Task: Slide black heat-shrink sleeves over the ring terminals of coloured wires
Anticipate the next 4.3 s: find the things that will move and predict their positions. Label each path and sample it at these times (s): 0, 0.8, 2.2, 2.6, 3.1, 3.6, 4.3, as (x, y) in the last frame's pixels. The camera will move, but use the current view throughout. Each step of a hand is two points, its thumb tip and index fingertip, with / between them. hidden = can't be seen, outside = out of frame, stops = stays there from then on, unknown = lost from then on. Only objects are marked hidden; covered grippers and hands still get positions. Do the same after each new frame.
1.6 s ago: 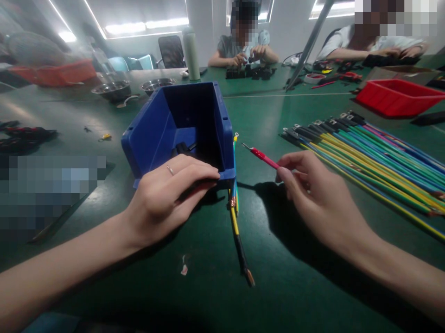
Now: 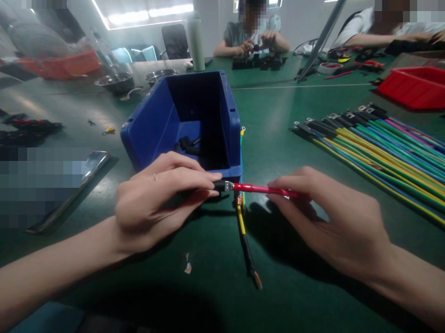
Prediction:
red wire with ring terminal: (260, 189) (257, 199) (260, 193) (256, 197) (254, 203) (253, 206) (251, 213)
black heat-shrink sleeve: (216, 186) (222, 199) (229, 192) (231, 197) (231, 203) (231, 206) (230, 212)
left hand: (207, 194)/(214, 185) (211, 210)/(223, 213) (217, 196)/(218, 187) (218, 199)/(219, 191) (218, 203)/(218, 196) (219, 208)/(219, 199) (224, 214)/(222, 206)
right hand: (275, 196)/(271, 194) (272, 202)/(265, 201) (278, 195)/(271, 195) (275, 202)/(267, 199) (274, 204)/(264, 201) (271, 211)/(261, 207) (271, 219)/(260, 210)

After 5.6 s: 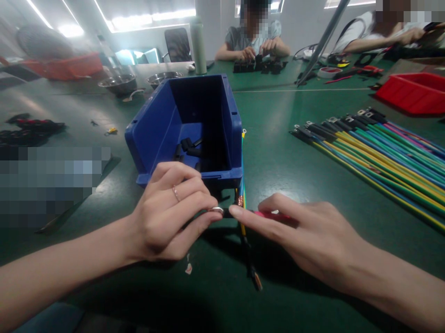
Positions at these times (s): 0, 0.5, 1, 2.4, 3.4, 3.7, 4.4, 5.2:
red wire with ring terminal: (259, 214) (253, 222) (250, 244) (253, 227) (259, 225) (272, 233) (271, 199) (273, 169)
black heat-shrink sleeve: (232, 213) (245, 222) (246, 245) (245, 228) (245, 223) (255, 219) (262, 189) (260, 160)
left hand: (213, 206)/(212, 211) (227, 217)/(226, 219) (225, 246)/(230, 243) (220, 226)/(222, 221) (217, 216)/(222, 208) (212, 203)/(220, 198) (242, 258)/(253, 256) (246, 263)/(252, 259)
right hand: (275, 221)/(236, 208) (258, 227)/(254, 220) (253, 244)/(244, 241) (260, 233)/(248, 221) (263, 227)/(258, 227) (267, 226)/(272, 233) (267, 202)/(286, 209) (273, 195)/(272, 179)

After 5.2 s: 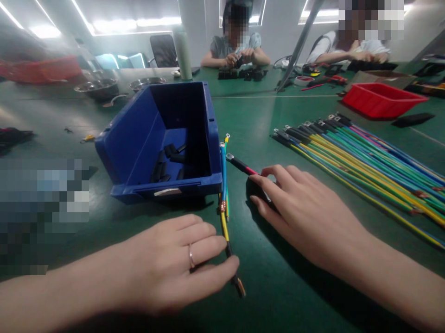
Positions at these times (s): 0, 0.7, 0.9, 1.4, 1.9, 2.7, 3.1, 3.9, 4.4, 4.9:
red wire with ring terminal: (252, 173) (266, 158) (274, 154) (288, 151) (289, 151) (297, 154) stops
black heat-shrink sleeve: (240, 165) (256, 153) (263, 149) (279, 144) stops
thick blue wire with ring terminal: (225, 178) (225, 178) (225, 178) (225, 178) (225, 178) (225, 178) (232, 181) (243, 183) (253, 192) (260, 183)
yellow-green striped wire: (227, 179) (227, 179) (227, 179) (227, 179) (227, 179) (227, 179) (232, 181) (237, 190) (223, 192) (223, 192)
left hand: (224, 271)/(233, 265) (222, 271)/(235, 263) (223, 271)/(236, 263) (224, 271)/(236, 262) (219, 266)/(235, 262) (219, 257)/(236, 250) (218, 257)/(236, 250) (219, 258)/(233, 250) (176, 197)/(188, 188) (192, 195)/(186, 180)
right hand: (255, 198)/(254, 182) (273, 178)/(272, 167) (277, 175)/(279, 165) (279, 172)/(292, 164) (280, 170)/(297, 165) (249, 208)/(221, 195) (248, 207)/(241, 203) (241, 264)/(237, 223) (255, 197)/(250, 177) (271, 192)/(256, 174)

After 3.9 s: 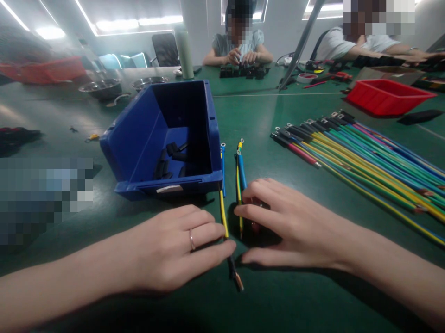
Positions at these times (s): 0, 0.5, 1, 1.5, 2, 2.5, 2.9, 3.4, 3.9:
thick blue wire with ring terminal: (243, 180) (254, 190) (261, 181) (268, 183) (267, 186) (255, 194) (256, 194) (252, 194) (263, 176)
yellow-green striped wire: (238, 187) (223, 189) stops
left hand: (219, 252)/(233, 246) (178, 193)/(189, 185) (193, 192)/(187, 177) (192, 189)/(184, 179) (193, 192)/(188, 179) (195, 191)/(186, 180) (194, 190)/(186, 180) (185, 183)/(194, 172) (178, 185)/(195, 177)
right hand: (241, 259)/(238, 219) (256, 194)/(251, 175) (272, 190)/(257, 172) (280, 194)/(276, 193) (280, 195)/(273, 190) (269, 201)/(251, 194) (270, 202)/(252, 196) (257, 196)/(255, 195) (269, 182)/(262, 178)

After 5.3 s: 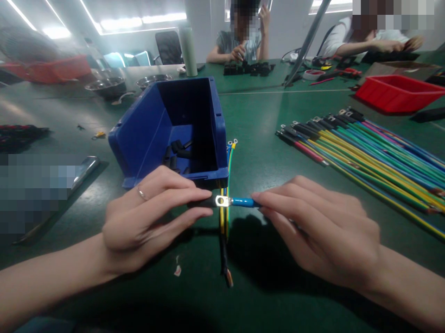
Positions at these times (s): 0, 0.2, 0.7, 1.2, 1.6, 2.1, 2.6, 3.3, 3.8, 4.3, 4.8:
thick blue wire with ring terminal: (254, 203) (254, 203) (248, 215) (241, 221) (237, 225) (240, 220) (249, 211) (254, 215) (256, 203) (253, 205) (253, 206)
black heat-shrink sleeve: (204, 201) (204, 202) (212, 217) (214, 222) (217, 226) (218, 220) (221, 212) (208, 219) (189, 225) (183, 229) (186, 228)
left hand: (203, 208)/(209, 197) (203, 207)/(207, 195) (207, 221)/(218, 210) (212, 227)/(221, 216) (215, 231)/(222, 219) (217, 228)/(224, 215) (203, 224)/(208, 215) (185, 217)/(188, 234) (184, 220)/(165, 238) (194, 217)/(174, 235) (200, 213)/(176, 235)
right hand: (266, 208)/(254, 200) (265, 208)/(253, 202) (263, 220)/(250, 212) (263, 233)/(242, 220) (258, 239)/(239, 226) (257, 230)/(242, 217) (261, 214)/(254, 208) (266, 220)/(256, 211) (264, 207)/(256, 203) (260, 208)/(254, 204) (261, 208)/(253, 205)

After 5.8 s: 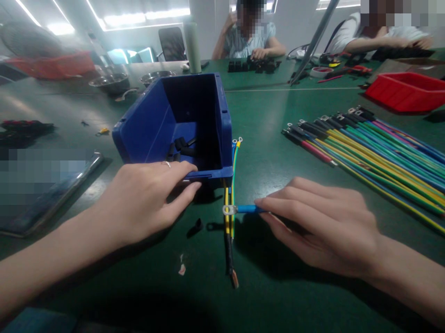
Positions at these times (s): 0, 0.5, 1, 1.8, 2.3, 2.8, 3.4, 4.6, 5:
thick blue wire with ring terminal: (258, 209) (257, 210) (256, 211) (256, 210) (257, 212) (259, 208) (264, 207) (249, 220) (260, 203)
black heat-shrink sleeve: hidden hidden hidden (188, 174) (201, 184) (198, 185) (215, 200) (220, 219) (231, 201)
left hand: (197, 187)/(194, 176) (201, 190)/(200, 175) (195, 191)/(199, 179) (192, 179)/(193, 178) (195, 189)/(204, 185) (196, 189)/(204, 176) (196, 212)/(214, 194) (214, 240)/(220, 197) (203, 208)/(207, 198)
right hand: (267, 211)/(260, 209) (267, 211)/(260, 209) (266, 213)/(258, 209) (266, 212)/(258, 207) (267, 214)/(260, 210) (268, 211)/(261, 206) (273, 209)/(264, 202) (269, 230)/(254, 217) (271, 207)/(261, 200)

